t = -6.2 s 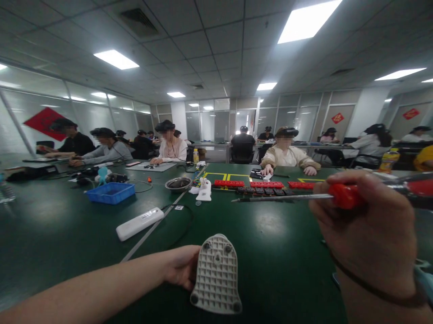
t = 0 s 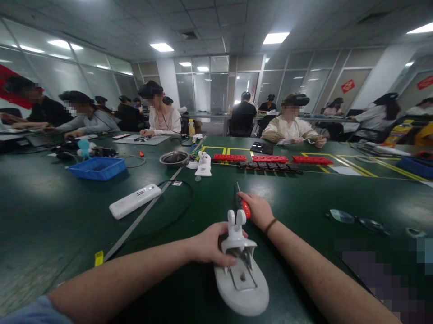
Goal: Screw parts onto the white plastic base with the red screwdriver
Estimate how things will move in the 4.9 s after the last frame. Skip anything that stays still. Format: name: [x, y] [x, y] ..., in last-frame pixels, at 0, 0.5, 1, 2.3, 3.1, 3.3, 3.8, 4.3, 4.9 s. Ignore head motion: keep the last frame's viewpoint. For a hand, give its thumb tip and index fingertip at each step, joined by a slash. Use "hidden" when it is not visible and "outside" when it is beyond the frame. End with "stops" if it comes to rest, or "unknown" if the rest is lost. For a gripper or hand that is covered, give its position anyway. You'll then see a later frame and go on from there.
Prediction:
white plastic base: [240, 274] [233, 282] [235, 283] [235, 212] [235, 201] [250, 188] [233, 269] [232, 283] [232, 283]
small white plastic hinge piece: [236, 223] [241, 245] hidden [282, 206] [282, 206] [282, 206] [282, 206] [277, 203] [242, 237]
left hand: [237, 268]/[246, 239] [218, 279]/[242, 242] [220, 281]/[236, 260] [225, 200]/[209, 182] [230, 203]/[239, 200] [220, 202]/[227, 203] [212, 198]/[209, 206] [227, 215]/[222, 223] [229, 221]/[225, 228]
right hand: [247, 204]/[238, 195] [246, 197]/[242, 185] [217, 221]/[218, 244] [241, 188]/[235, 193] [247, 188]/[253, 181] [266, 174]/[272, 166] [233, 244]/[235, 238] [276, 208]/[276, 200] [222, 243]/[230, 231]

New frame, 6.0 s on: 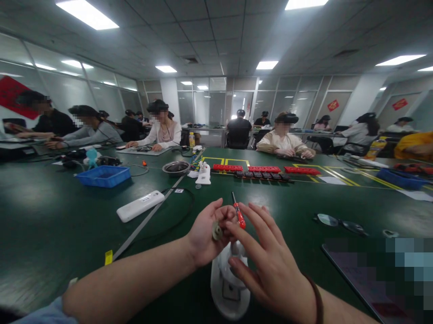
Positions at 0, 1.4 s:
left hand: [224, 200]/[227, 215] [215, 276]/[226, 242]
right hand: [236, 253]/[227, 224] [246, 213]/[249, 220]

